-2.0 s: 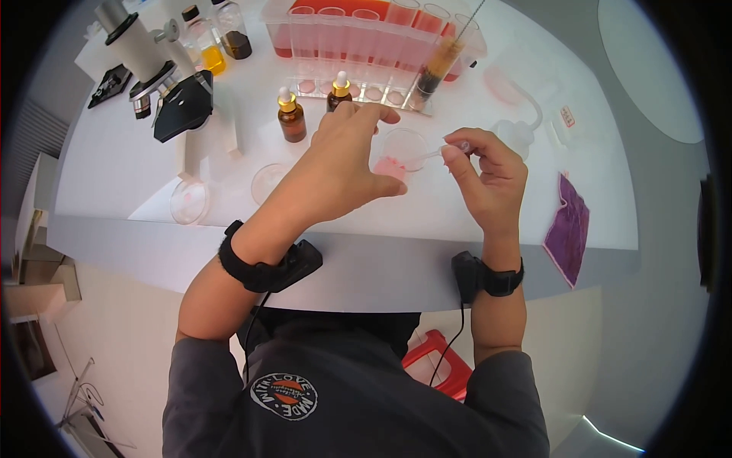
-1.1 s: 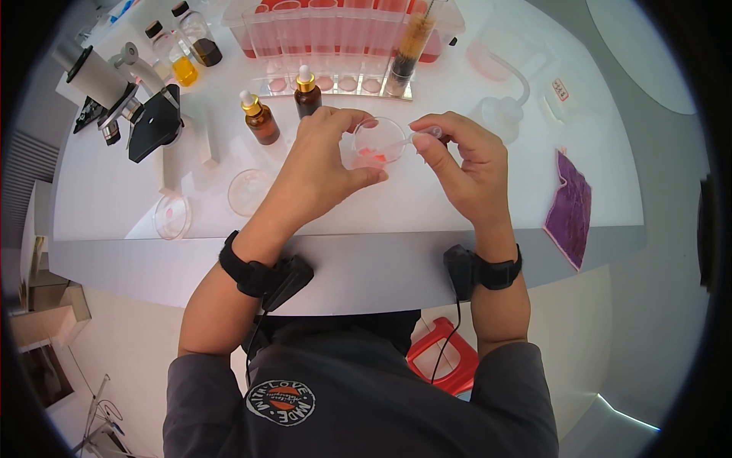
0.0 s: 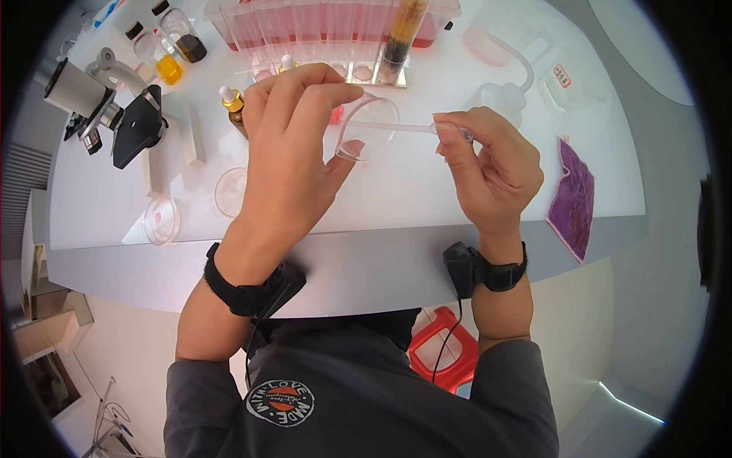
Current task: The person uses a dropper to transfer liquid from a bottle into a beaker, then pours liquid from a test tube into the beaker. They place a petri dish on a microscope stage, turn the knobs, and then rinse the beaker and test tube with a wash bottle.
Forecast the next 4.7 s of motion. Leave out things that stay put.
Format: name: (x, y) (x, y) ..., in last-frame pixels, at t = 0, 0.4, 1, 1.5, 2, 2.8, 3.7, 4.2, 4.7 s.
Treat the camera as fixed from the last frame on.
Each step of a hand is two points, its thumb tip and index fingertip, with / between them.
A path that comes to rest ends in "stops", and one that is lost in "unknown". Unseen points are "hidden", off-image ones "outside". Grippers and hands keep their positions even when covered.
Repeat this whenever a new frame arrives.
small glass beaker with pink liquid: (360, 126) (351, 118) (338, 107) (361, 135) (379, 139) (373, 146) stops
clear plastic dropper: (407, 128) (400, 122) (401, 94) (433, 117) (441, 133) (448, 134) (451, 140) (393, 172) (343, 189)
clear petri dish: (233, 192) (233, 192) (233, 192) (233, 192) (233, 192) (233, 192) (255, 193) (268, 198) (271, 199)
right hand: (440, 127)/(440, 118) (428, 127)/(432, 112) (478, 90)/(455, 91) (506, 124)/(484, 129) (505, 145)/(488, 150) (509, 150)/(491, 153) (506, 157)/(488, 160) (461, 184)/(434, 185) (401, 189)/(384, 191)

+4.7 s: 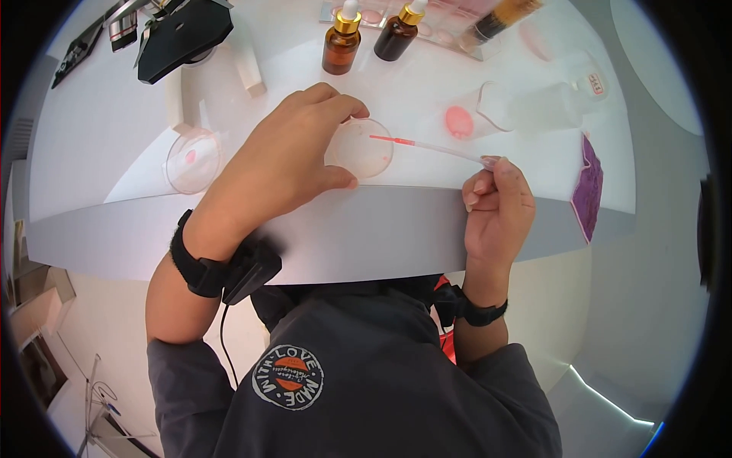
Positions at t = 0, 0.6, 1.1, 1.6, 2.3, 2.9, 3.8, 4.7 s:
clear plastic dropper: (437, 149) hidden hidden (437, 153) (507, 149) (520, 132) stops

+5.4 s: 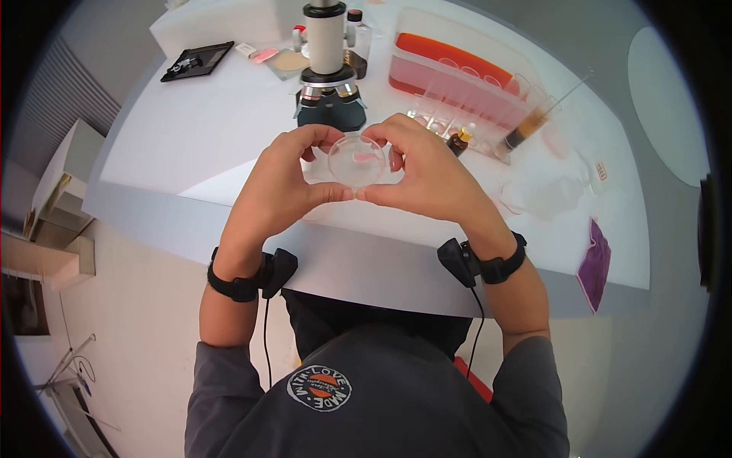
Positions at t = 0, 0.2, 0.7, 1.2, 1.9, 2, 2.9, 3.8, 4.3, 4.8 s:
clear petri dish: (357, 161) (338, 149) (333, 130) (327, 115) stops
left hand: (352, 199)/(338, 141) (336, 180)/(320, 129) (329, 159)/(310, 114) (323, 147)/(303, 98) (323, 135)/(304, 95) (323, 134)/(303, 93) (323, 134)/(303, 95) (272, 86)/(271, 57) (306, 34)/(304, 31) (301, 32)/(298, 40)
right hand: (367, 194)/(369, 140) (349, 180)/(351, 128) (338, 159)/(345, 114) (329, 140)/(342, 102) (335, 129)/(344, 89) (334, 127)/(343, 88) (335, 125)/(342, 90) (365, 45)/(371, 19) (349, 32)/(344, 26) (351, 27)/(345, 41)

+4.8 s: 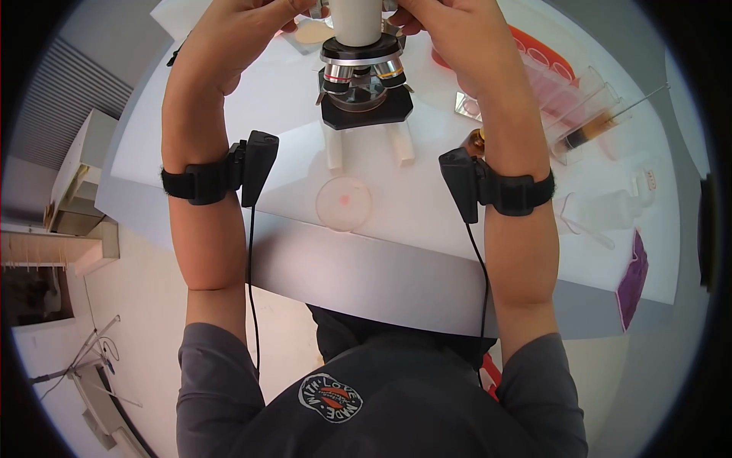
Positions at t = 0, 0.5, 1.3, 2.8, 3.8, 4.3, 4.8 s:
right hand: outside/(381, 2) outside/(376, 2) outside outside outside stops

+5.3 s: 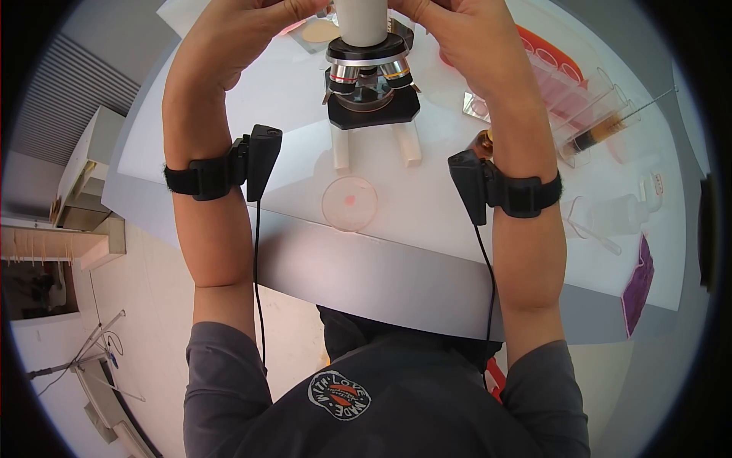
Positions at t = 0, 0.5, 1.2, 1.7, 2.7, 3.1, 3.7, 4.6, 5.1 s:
microscope focus knob: (395, 3) (395, 4) (396, 5) (396, 4) (394, 1) outside outside outside outside
left hand: outside/(315, 3) outside outside outside/(316, 2) outside (351, 68)/(324, 41) (355, 85)/(349, 53) (351, 84)/(345, 56) (336, 82)/(331, 45)

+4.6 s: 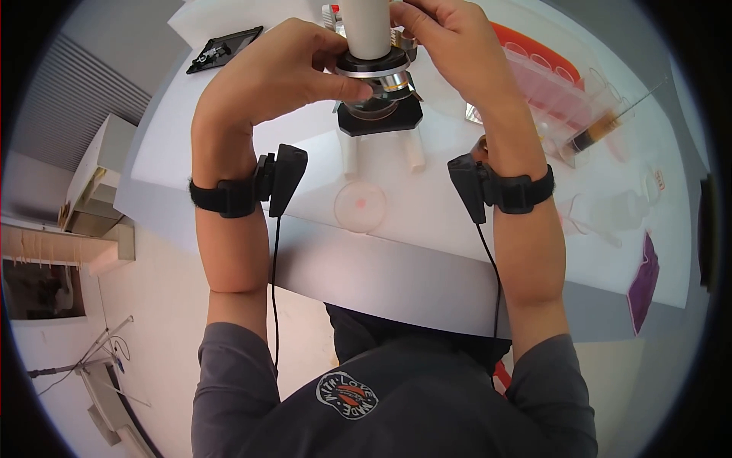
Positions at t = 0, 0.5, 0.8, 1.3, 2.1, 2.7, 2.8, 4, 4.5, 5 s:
left hand: (361, 94)/(354, 68) (347, 92)/(341, 58) (392, 99)/(357, 60) (358, 92)/(353, 64) (359, 96)/(351, 59) (324, 2)/(322, 7) (329, 9)/(329, 13) (331, 23)/(325, 16) (335, 26)/(322, 13) (335, 28)/(318, 14)
right hand: (393, 5)/(386, 10) (395, 5)/(391, 6) (400, 6)/(393, 6) (400, 4)/(395, 6) (392, 6)/(389, 10) (393, 0)/(381, 14) (393, 1)/(379, 13) (395, 14)/(388, 1) (394, 19)/outside (395, 21)/outside

